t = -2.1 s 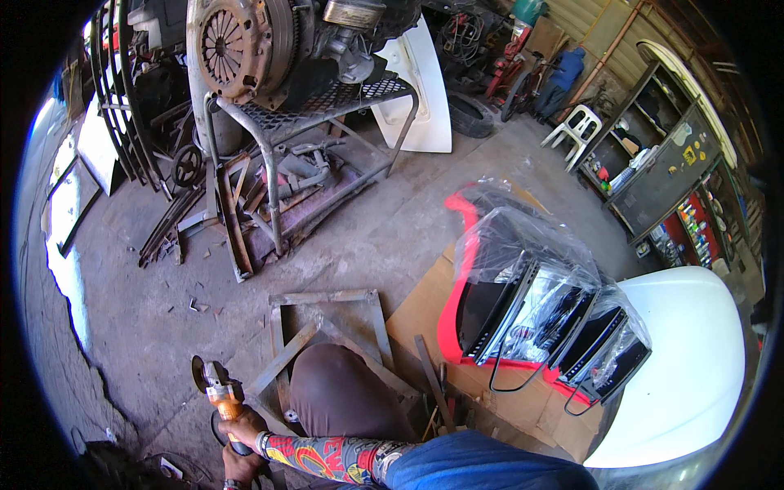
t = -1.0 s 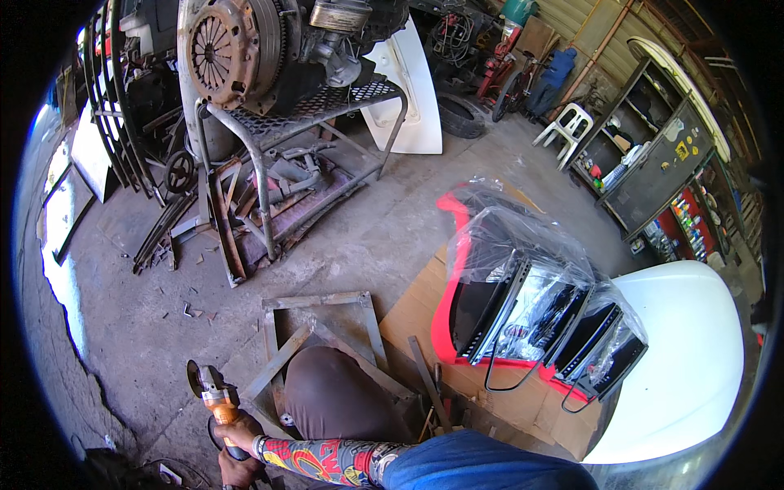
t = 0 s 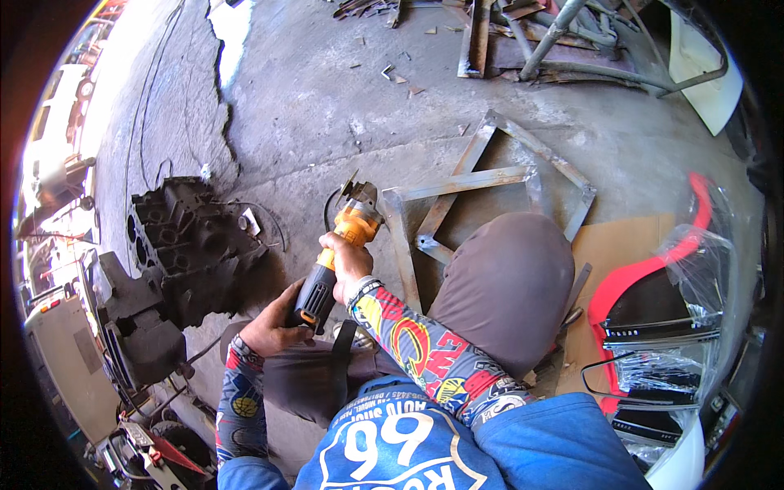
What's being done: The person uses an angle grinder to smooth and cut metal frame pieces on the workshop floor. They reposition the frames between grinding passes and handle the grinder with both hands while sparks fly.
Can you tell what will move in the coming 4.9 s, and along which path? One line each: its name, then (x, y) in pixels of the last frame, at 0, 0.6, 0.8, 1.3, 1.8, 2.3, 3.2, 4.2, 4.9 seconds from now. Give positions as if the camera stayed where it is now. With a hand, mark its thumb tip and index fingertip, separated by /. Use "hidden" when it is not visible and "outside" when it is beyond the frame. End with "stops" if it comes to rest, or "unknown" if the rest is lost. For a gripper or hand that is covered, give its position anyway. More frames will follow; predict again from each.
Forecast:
orange and black angle grinder: (337, 249) (352, 260) (354, 264) (356, 257) (356, 258) (357, 258) (364, 253) stops
left hand: (313, 338)/(312, 281) (328, 309)/(323, 263) (326, 305)/(330, 263) (326, 295)/(332, 255) (325, 297)/(332, 256) (325, 298)/(333, 252) (330, 293)/(338, 248) (331, 290)/(339, 246) (325, 295)/(337, 249)
right hand: (323, 238)/(333, 241) (333, 252)/(337, 260) (338, 251)/(337, 263) (339, 246)/(343, 257) (339, 247)/(342, 260) (339, 244)/(342, 256) (346, 241)/(354, 255) (348, 239)/(355, 252) (345, 240)/(346, 257)

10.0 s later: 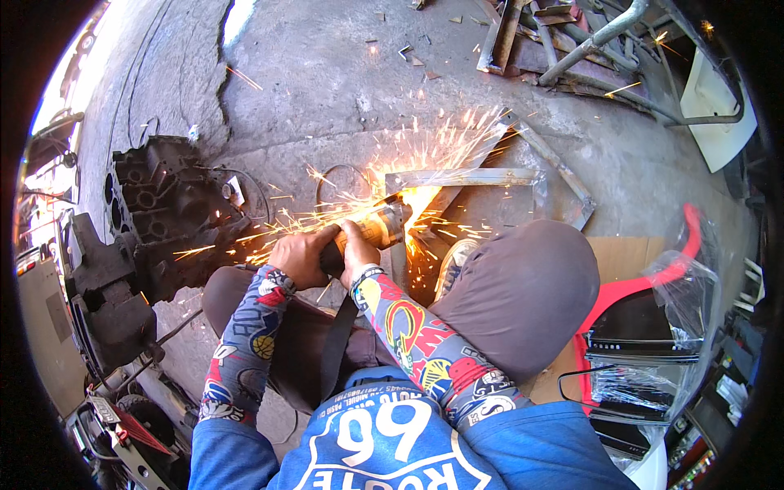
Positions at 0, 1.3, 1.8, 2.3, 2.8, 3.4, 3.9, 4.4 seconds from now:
orange and black angle grinder: (363, 234) (361, 233) (360, 235) (363, 234) (365, 232) (325, 219) (321, 187) (297, 170)
left hand: (322, 276)/(336, 227) (322, 274)/(337, 226) (324, 276)/(337, 227) (323, 275)/(338, 225) (330, 270)/(345, 224) (316, 285)/(286, 267) (327, 252)/(317, 240) (319, 208)/(302, 210)
right hand: (347, 218)/(344, 233) (344, 217)/(342, 234) (344, 219)/(342, 238) (346, 218)/(344, 235) (351, 215)/(349, 235) (308, 211)/(323, 211) (303, 197)/(319, 186) (384, 302)/(390, 217)

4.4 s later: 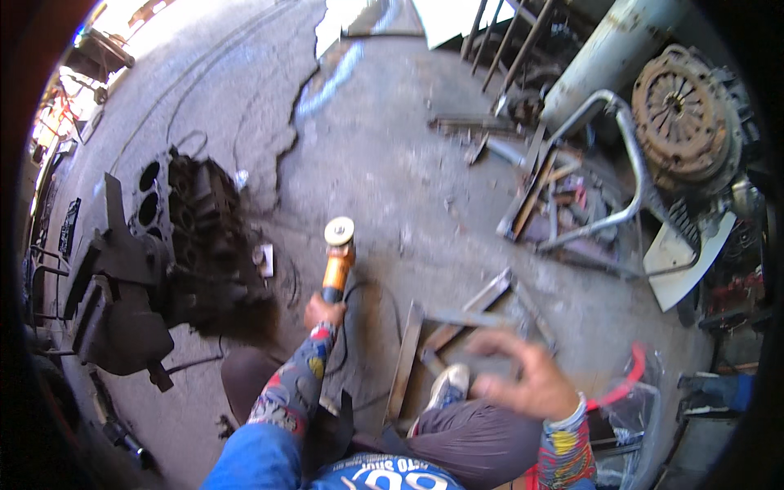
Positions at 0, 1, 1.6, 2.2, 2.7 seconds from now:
orange and black angle grinder: (337, 269) (351, 296) stops
left hand: (343, 308)/(324, 304) (427, 335)/(437, 324) (472, 379)/(480, 368) (440, 398)/(452, 386) (506, 406)/(510, 391)
right hand: (476, 389)/(477, 344) outside/(468, 467) outside outside outside

